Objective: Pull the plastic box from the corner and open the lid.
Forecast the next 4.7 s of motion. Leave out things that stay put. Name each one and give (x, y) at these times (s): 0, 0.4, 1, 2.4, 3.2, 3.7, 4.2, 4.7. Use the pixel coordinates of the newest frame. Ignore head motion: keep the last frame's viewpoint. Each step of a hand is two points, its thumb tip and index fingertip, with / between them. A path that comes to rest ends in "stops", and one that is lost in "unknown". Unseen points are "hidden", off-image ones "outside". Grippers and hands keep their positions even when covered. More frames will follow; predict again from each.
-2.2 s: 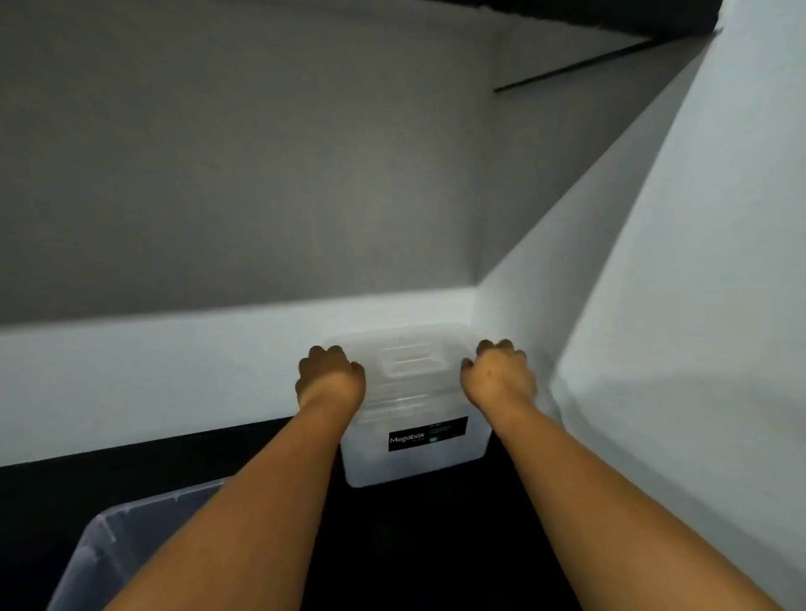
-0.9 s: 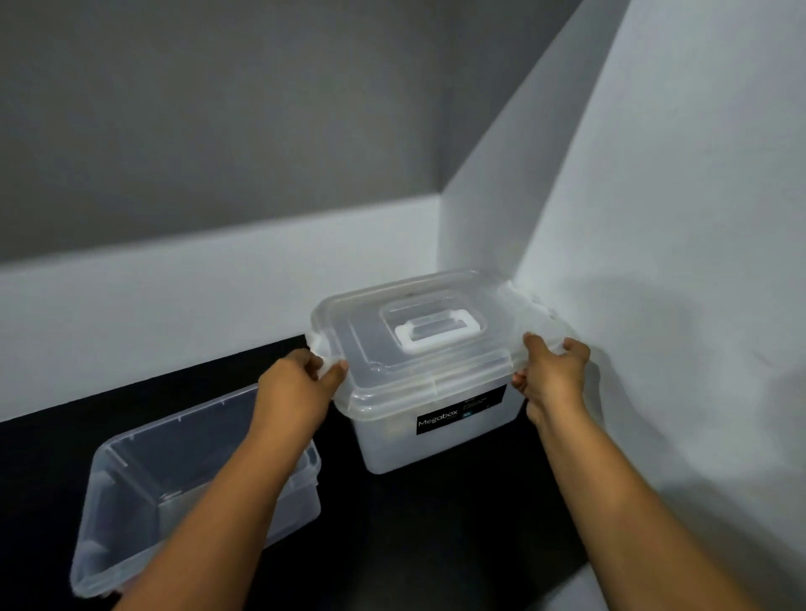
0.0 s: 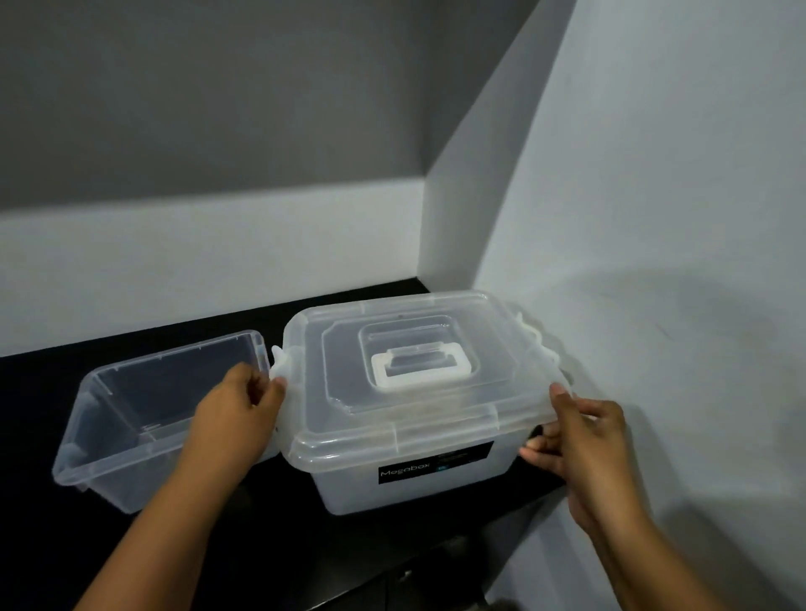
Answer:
clear lid with white handle: (416, 365) (417, 367) (418, 372) (417, 371) (417, 350) (264, 307) (247, 314) (244, 313)
clear plastic bag of white sachets: hidden hidden hidden hidden hidden (408, 418) (402, 434) (407, 439)
left hand: (283, 375)/(273, 390) (279, 382)/(272, 389) (271, 379)/(266, 411) (254, 373)/(222, 366) (289, 358)/(271, 384) (123, 334)/(145, 334) (116, 328)/(126, 325) (108, 330)/(118, 323)
right hand: (555, 383)/(563, 398) (541, 326)/(541, 355) (526, 323)/(532, 338) (434, 338)/(446, 314) (518, 304)/(537, 326) (444, 292)/(436, 300) (419, 417)/(406, 391) (430, 427)/(422, 409)

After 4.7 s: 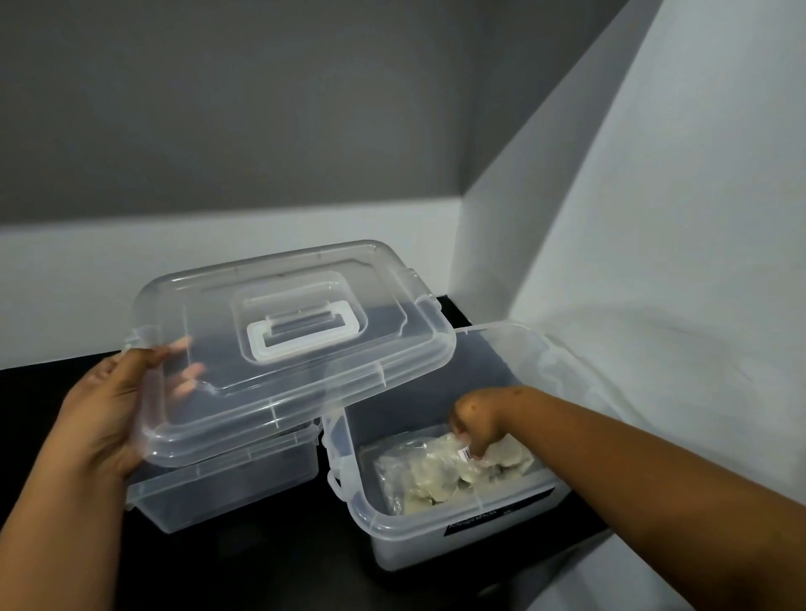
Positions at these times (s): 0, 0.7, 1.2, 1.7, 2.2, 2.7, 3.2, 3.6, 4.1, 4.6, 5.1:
clear Megabox storage box: (466, 479) (466, 479) (466, 479) (466, 479) (466, 479) (466, 479) (475, 453) (458, 404) (423, 354) (415, 306) (414, 326)
clear lid with white handle: (297, 334) (283, 337) (339, 369) (390, 407) (467, 403) (482, 408) (481, 386) (456, 347) (418, 307) (412, 269) (413, 270)
clear plastic bag of white sachets: (453, 469) (482, 421) (583, 281) (584, 255) (545, 300) (536, 317) (528, 320) (499, 297) (443, 249) (437, 324) (428, 357)
left hand: (168, 348)/(178, 341) (125, 360)/(151, 352) (181, 393)/(198, 376) (254, 420)/(260, 413) (345, 405)/(334, 417) (366, 411)/(348, 422) (374, 391)/(360, 405) (369, 335)/(347, 346) (345, 291)/(331, 303) (345, 271)/(337, 285) (319, 240)/(297, 265)
right hand: (475, 456)/(465, 436) (493, 407)/(499, 392) (584, 267)/(579, 240) (587, 235)/(588, 211) (543, 284)/(534, 256) (536, 305)/(526, 282) (528, 305)/(519, 285) (502, 286)/(496, 270) (454, 243)/(464, 229) (449, 312)/(454, 308) (438, 347)/(444, 335)

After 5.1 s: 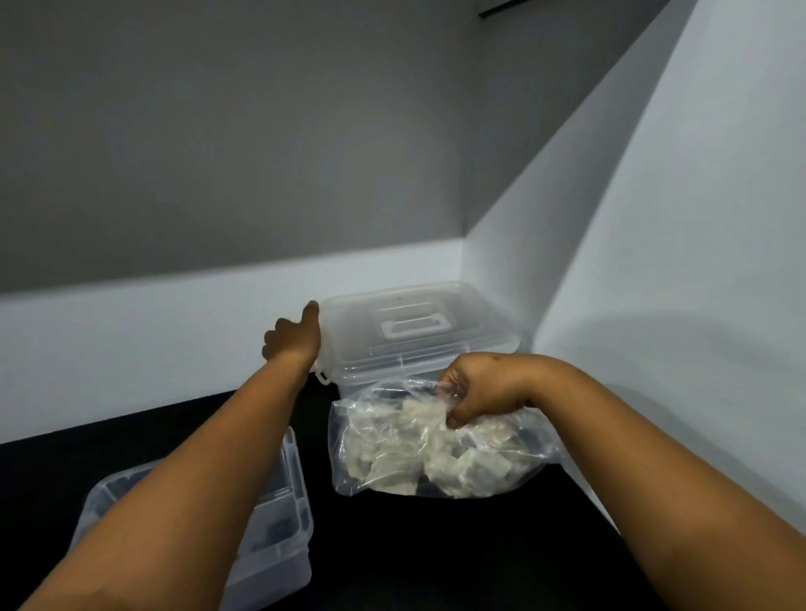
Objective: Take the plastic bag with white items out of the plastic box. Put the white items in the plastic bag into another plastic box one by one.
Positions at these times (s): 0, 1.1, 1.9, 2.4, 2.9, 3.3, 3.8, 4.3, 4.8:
clear plastic bag of white sachets: (435, 443) (456, 590) (464, 579) (464, 598) (458, 601) outside stops
white sachet: hidden hidden hidden hidden (449, 563) (480, 557) (482, 560) (459, 509) (292, 467)
white sachet: hidden hidden hidden hidden hidden hidden (454, 572) (435, 552) (221, 495)
left hand: (309, 301)/(286, 326) outside/(417, 556) outside/(438, 539) (426, 591)/(440, 573) (450, 591)/(436, 598) (454, 584)/(434, 588) (446, 578)/(439, 574) (442, 522)/(437, 523) (215, 485)/(210, 485)
right hand: (446, 427)/(452, 411) (470, 539)/(474, 520) (519, 531)/(516, 500) (501, 587)/(490, 597) (454, 566)/(466, 569) (497, 545)/(501, 551) (496, 551)/(499, 555) (470, 508)/(472, 507) (287, 455)/(291, 451)

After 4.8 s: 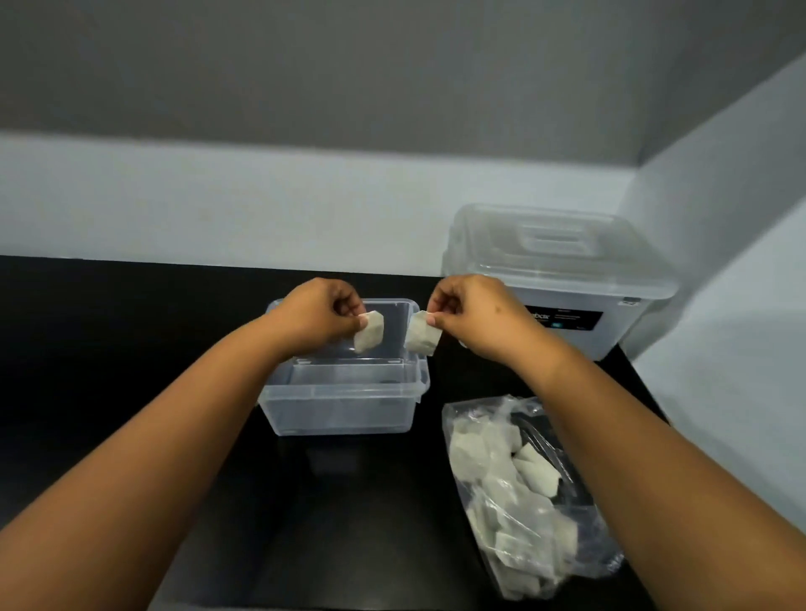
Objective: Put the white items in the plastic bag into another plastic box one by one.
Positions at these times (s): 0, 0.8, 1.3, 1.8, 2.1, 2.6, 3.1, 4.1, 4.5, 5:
white sachet: (423, 333) (383, 360) (390, 378) stops
white sachet: (369, 331) (353, 364) (370, 364) stops
white sachet: hidden hidden hidden hidden (531, 456) (541, 467) (557, 469) (581, 428) (450, 322) (353, 367)
white sachet: hidden hidden hidden hidden hidden hidden hidden (539, 450) (397, 320) (317, 345)
left hand: (367, 322)/(363, 321) (344, 352)/(349, 352) (356, 350)/(362, 352) (358, 350)/(360, 352) (365, 321)/(360, 320) (540, 409)/(541, 406) (533, 429)/(537, 428) (549, 438)/(552, 435) (407, 306)/(411, 301) (318, 335)/(325, 332)
right hand: (428, 317)/(431, 315) (391, 341)/(389, 345) (394, 323)/(397, 327) (446, 359)/(447, 362) (490, 377)/(491, 379) (559, 472)/(563, 480) (580, 472)/(581, 474) (591, 412)/(586, 413) (456, 308)/(456, 307) (357, 352)/(353, 350)

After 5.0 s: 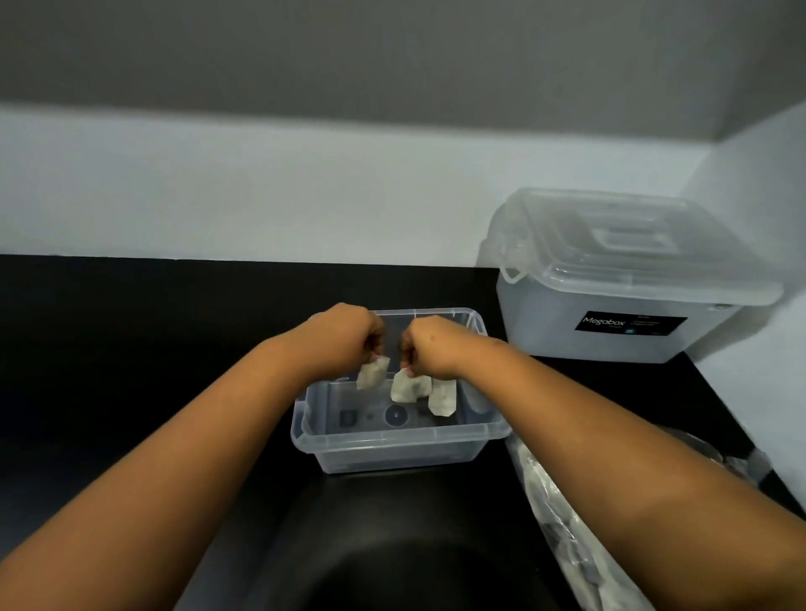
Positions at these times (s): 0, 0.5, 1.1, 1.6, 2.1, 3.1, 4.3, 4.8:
clear plastic bag of white sachets: (586, 529) (586, 529) (586, 529) (586, 529) (605, 536) (590, 543) (598, 538) (598, 538)
white sachet: hidden hidden hidden hidden hidden hidden (587, 481) (649, 461)
left hand: (369, 357)/(380, 356) (375, 369)/(380, 372) (363, 360)/(369, 367) (498, 346)/(491, 344) (618, 476)/(614, 464) (560, 464)/(573, 453) (598, 433)/(599, 439) (612, 417)/(610, 419)
right hand: (411, 373)/(405, 369) (417, 352)/(410, 354) (452, 357)/(459, 352) (576, 399)/(576, 394) (626, 482)/(619, 485) (633, 480)/(620, 481) (594, 477)/(596, 483) (649, 447)/(659, 456)

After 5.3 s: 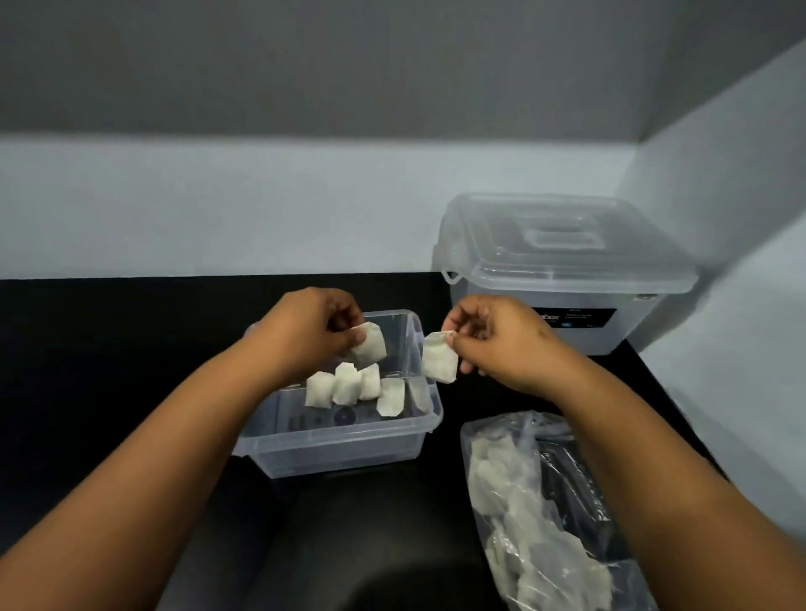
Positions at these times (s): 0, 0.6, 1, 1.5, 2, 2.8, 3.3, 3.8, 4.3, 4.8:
clear plastic bag of white sachets: (544, 517) (544, 517) (544, 517) (544, 517) (544, 517) (572, 538) (539, 532) (551, 534) (565, 537) (565, 537)
white sachet: (368, 344) (392, 396) (383, 387) (378, 383) (372, 378) stops
white sachet: (440, 358) (406, 344) (398, 346) (347, 395) (359, 396) (369, 394) stops
white sachet: hidden hidden hidden hidden hidden hidden (533, 505) (553, 506) (609, 515) (615, 513)
left hand: (364, 334)/(364, 333) (376, 378)/(380, 379) (369, 365)/(368, 361) (275, 332)/(273, 300) (276, 328)/(263, 301) (567, 437)/(566, 422) (532, 504)/(523, 480) (535, 493)/(520, 463) (572, 537)/(585, 534) (569, 532)/(579, 533)
right hand: (451, 339)/(445, 338) (424, 334)/(415, 331) (412, 335)/(407, 335) (358, 381)/(351, 382) (377, 385)/(376, 376) (602, 468)/(603, 469) (558, 500)/(553, 507) (553, 485)/(556, 492) (608, 492)/(610, 498) (615, 491)/(619, 498)

